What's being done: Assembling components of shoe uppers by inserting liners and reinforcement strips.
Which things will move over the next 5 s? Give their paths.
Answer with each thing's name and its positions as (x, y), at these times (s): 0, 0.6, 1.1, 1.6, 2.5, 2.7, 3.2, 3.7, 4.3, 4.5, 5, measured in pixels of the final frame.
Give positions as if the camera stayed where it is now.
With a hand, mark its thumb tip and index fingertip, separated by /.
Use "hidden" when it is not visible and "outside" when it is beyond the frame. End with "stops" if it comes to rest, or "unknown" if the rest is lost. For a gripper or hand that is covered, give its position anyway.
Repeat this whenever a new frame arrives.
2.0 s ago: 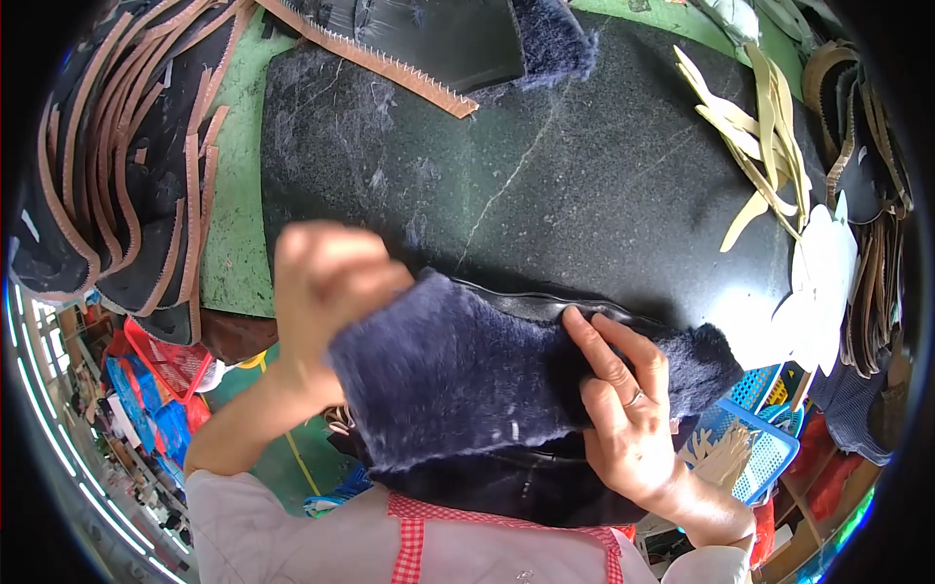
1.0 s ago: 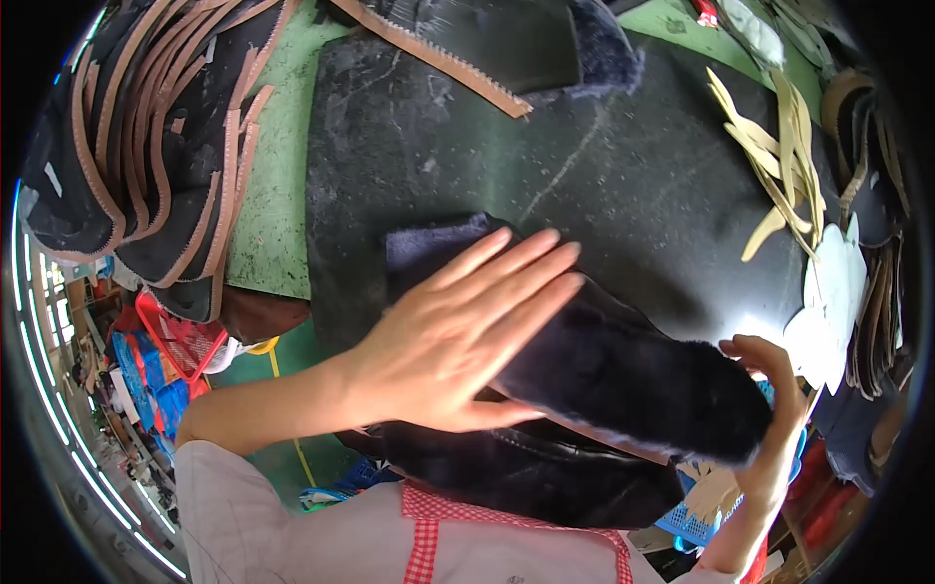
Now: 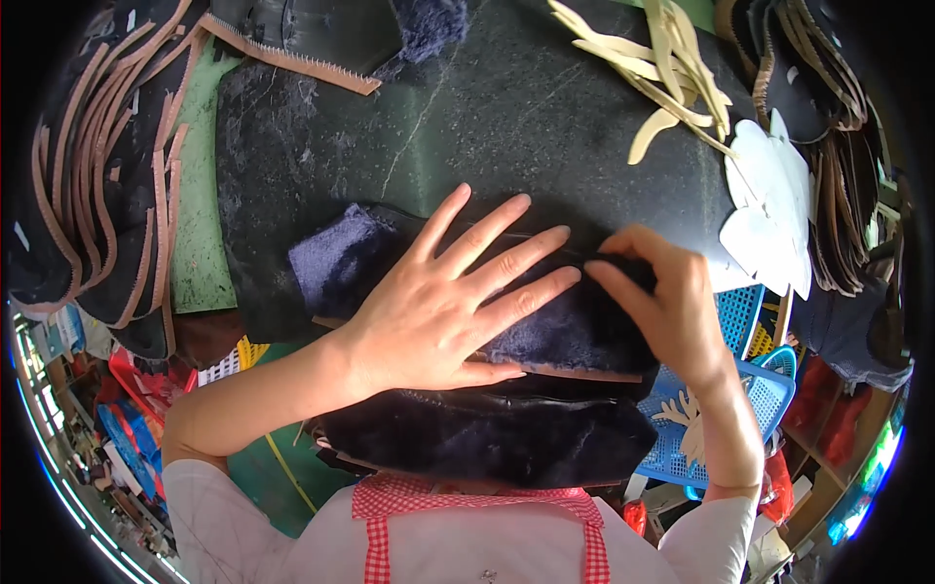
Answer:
black fur-lined shoe upper: (489, 307) (480, 407) stops
black fur-lined shoe upper: (329, 32) (329, 32) (329, 32) (329, 32) (276, 15) outside (461, 16) (466, 81) (487, 231) (491, 264) (485, 275)
white notched heel stiffener: hidden hidden hidden hidden (706, 200) (754, 186) (568, 96) (551, 182) (539, 269) (550, 300) (527, 298)
left hand: (511, 372)/(574, 275) (538, 413)/(600, 359) (740, 218)/(736, 203) (738, 216)/(745, 200) (216, 25)/(214, 29) (126, 16)/(131, 8) (350, 8)/outside (392, 283)/(371, 248) (464, 392)/(462, 288) (470, 349)/(459, 281) (463, 368)/(464, 295)
right hand: (606, 267)/(619, 246) (770, 278)/(791, 243) (757, 264)/(781, 229) (777, 309)/(782, 273) (743, 193)/(718, 187) (788, 226)/(759, 146) (548, 166)/(586, 90) (764, 276)/(752, 102) (640, 223)/(687, 148) (604, 326)/(621, 276) (579, 311)/(565, 255)

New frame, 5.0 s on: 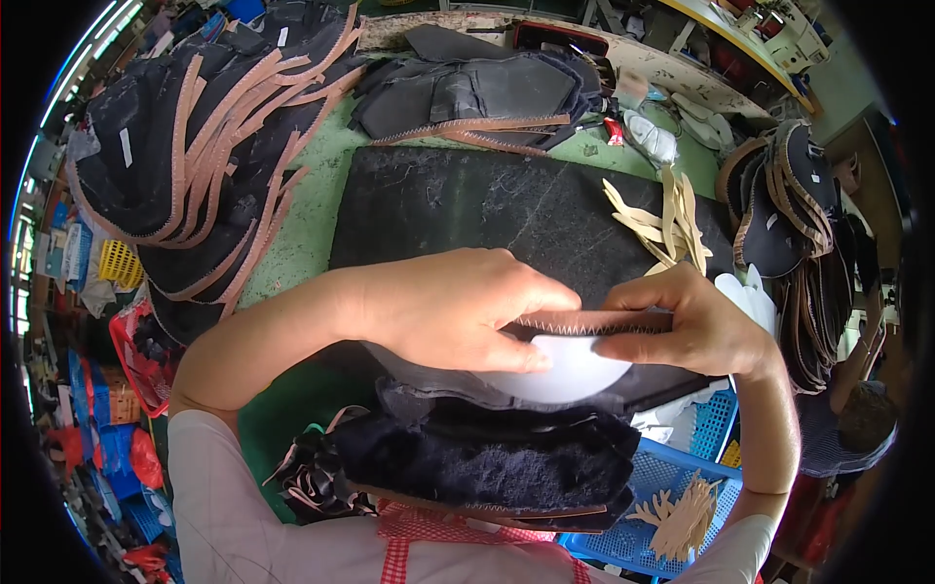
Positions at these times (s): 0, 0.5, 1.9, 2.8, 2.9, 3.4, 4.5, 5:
black fur-lined shoe upper: (548, 343) (524, 303) (529, 334) (544, 352) (544, 352) (544, 352) (497, 370) (511, 372)
white notched heel stiffener: (558, 372) (562, 261) (535, 363) (527, 363) stops
beige reinforcement strip: hidden hidden hidden hidden hidden (792, 216) (506, 334) (531, 340)
left hand: (540, 380)/(540, 347) (532, 236)/(520, 218) (524, 374)/(551, 344) (630, 274)/(654, 257) (631, 277)/(655, 260) (599, 232)/(622, 233) (464, 379)/(494, 372) (456, 372)/(494, 347)
right hand: (601, 359)/(595, 335) (613, 256)/(635, 271) (593, 265)/(591, 249) (646, 193)/(676, 196) (648, 197)/(671, 196) (775, 228)/(764, 230) (522, 337)/(529, 339) (582, 358)/(587, 347)

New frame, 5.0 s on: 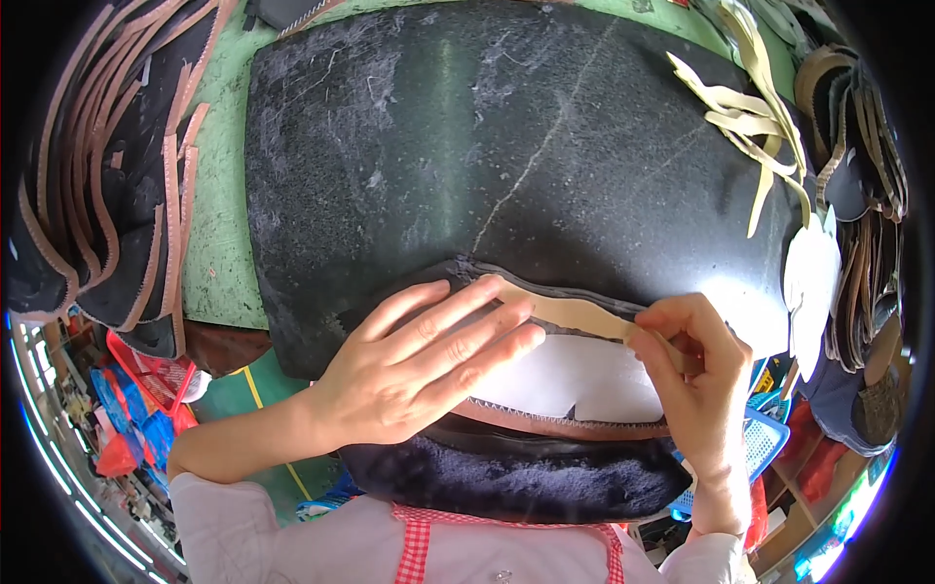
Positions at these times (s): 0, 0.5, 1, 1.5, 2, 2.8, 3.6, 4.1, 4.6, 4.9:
black fur-lined shoe upper: (541, 350) (543, 351) (546, 351) (584, 356) (556, 359) (553, 293) (522, 344) (526, 315) (571, 327) (574, 309)
white notched heel stiffener: (567, 380) (567, 380) (567, 380) (625, 347) (616, 341) (606, 334) stops
beige reinforcement strip: (570, 311) (593, 316) (587, 302) (602, 312) (593, 291) (583, 268) hidden hidden hidden hidden
left hand: (463, 363)/(516, 330) (552, 413)/(612, 389) (561, 435)/(618, 352) (557, 378)/(587, 343) (595, 402)/(635, 314) (554, 377)/(569, 358) (459, 263)/(474, 235) (414, 202)/(460, 204) (575, 408)/(624, 273) (682, 304)/(667, 282)
right hand: (642, 336)/(650, 322) (704, 356)/(717, 345) (699, 312)/(722, 314) (672, 381)/(678, 361) (708, 363)/(707, 299) (661, 229)/(663, 159) (633, 396)/(631, 364) (591, 371)/(595, 360) (723, 366)/(728, 317) (690, 307)/(707, 278)

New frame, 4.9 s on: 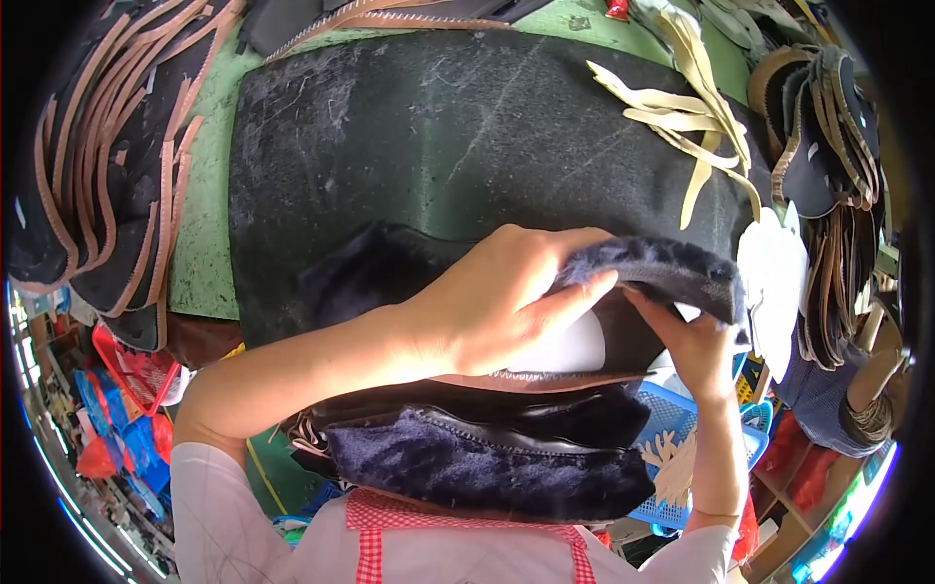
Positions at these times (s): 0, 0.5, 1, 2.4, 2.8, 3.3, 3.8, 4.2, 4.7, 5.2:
black fur-lined shoe upper: (511, 307) (509, 315) (521, 319) (493, 405) stops
white notched heel stiffener: hidden hidden hidden (831, 314) (791, 259) (813, 303) (779, 217) (745, 209) (789, 243) outside
black fur-lined shoe upper: (373, 18) (373, 18) (373, 18) (373, 18) (373, 18) (373, 18) (373, 18) outside outside (150, 27)
left hand: (603, 290)/(596, 273) (542, 392)/(607, 307) (510, 397)/(613, 348) (719, 274)/(731, 252) (701, 215)/(722, 230) (713, 300)/(746, 249) (751, 230)/(742, 217) outside unknown
right hand: (629, 301)/(644, 271) (665, 289)/(638, 267) (643, 304)/(646, 299) (865, 307)/(863, 282) (842, 245)/(818, 249) (867, 297)/(847, 315) (807, 237)/(786, 207) (763, 235)/(755, 200) (815, 247)/(784, 220) outside

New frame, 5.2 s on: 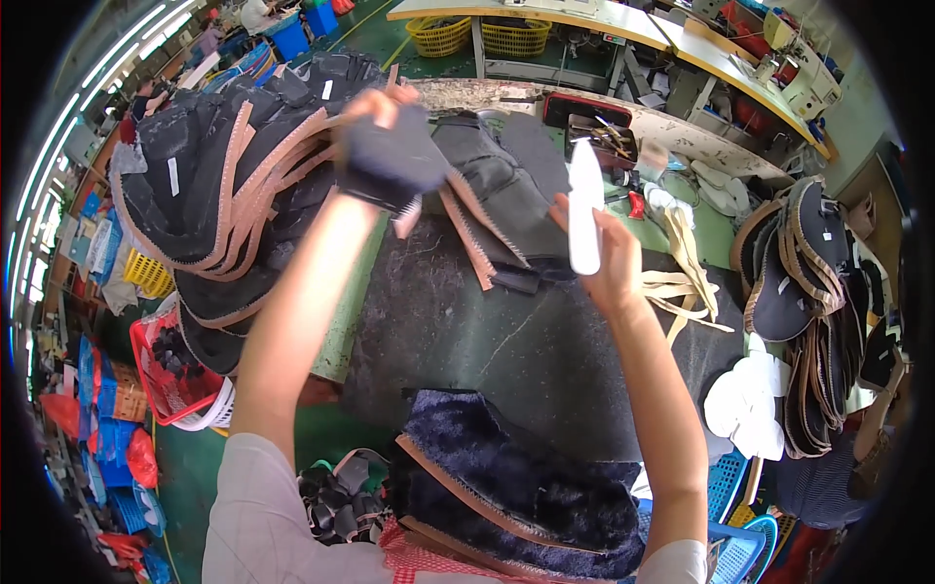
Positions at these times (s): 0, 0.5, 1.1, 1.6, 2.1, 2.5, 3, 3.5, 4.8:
white notched heel stiffener: (584, 207) (666, 266) (568, 327) (588, 369) (573, 404) (578, 425) (552, 414) (543, 436) (491, 438)
black fur-lined shoe upper: (392, 158) (450, 294) (544, 268) (584, 288) (592, 312) (604, 336) (598, 350) (587, 352) (572, 320)
left hand: (401, 112)/(391, 129) (415, 275)/(414, 263) (494, 302)/(507, 316) (526, 379)/(526, 355) (510, 385)/(531, 367) (511, 381)/(551, 361) (488, 370)/(532, 356) (533, 365)/(518, 372) (487, 328)/(483, 340)
right hand: (596, 210)/(571, 198) (679, 277)/(667, 268) (562, 364)/(579, 332) (564, 379)/(587, 359) (581, 420)/(610, 407) (577, 435)/(603, 416) (600, 428)/(599, 412) (561, 416)/(565, 400) (567, 394)/(588, 363)

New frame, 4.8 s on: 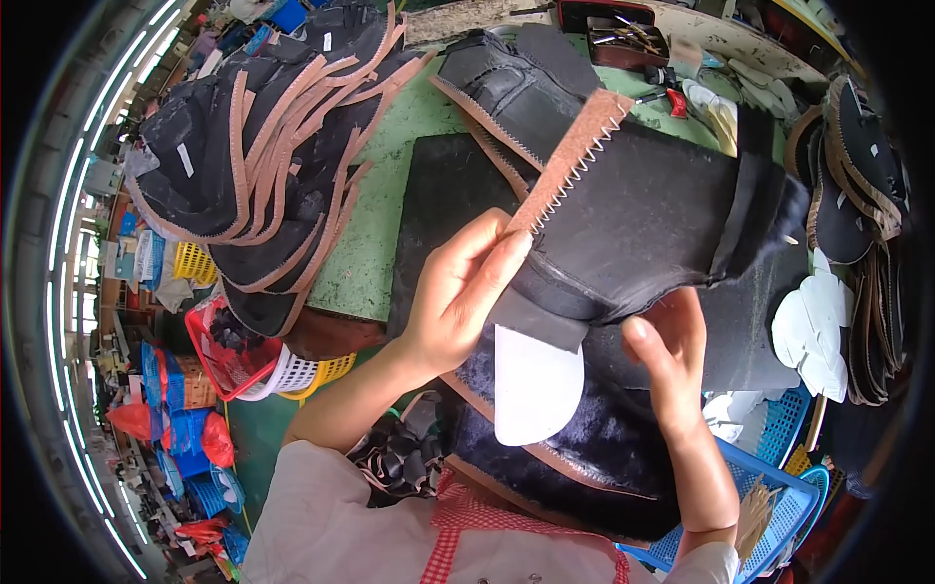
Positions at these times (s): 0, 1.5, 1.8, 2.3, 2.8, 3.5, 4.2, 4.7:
white notched heel stiffener: (535, 372) (506, 252) (497, 265) (494, 263) (437, 252) (503, 278) (476, 259) (468, 131)
black fur-lined shoe upper: (621, 226) (617, 226) (632, 230) (631, 217) (559, 203) (604, 278) (610, 299) (678, 251)
left hand: (519, 240)/(519, 255) (490, 237)/(508, 190) (480, 242)/(496, 214) (459, 237)/(503, 196) (452, 214)/(450, 148) (514, 235)/(534, 179) (441, 221)/(472, 223) (445, 126)/(438, 99)
right hand: (624, 316)/(645, 278) (622, 280)/(595, 224) (663, 274)/(624, 216) (667, 260)/(629, 199) (669, 222)/(697, 246) (635, 251)/(626, 246) (651, 291)/(649, 242) (764, 297)/(760, 240)

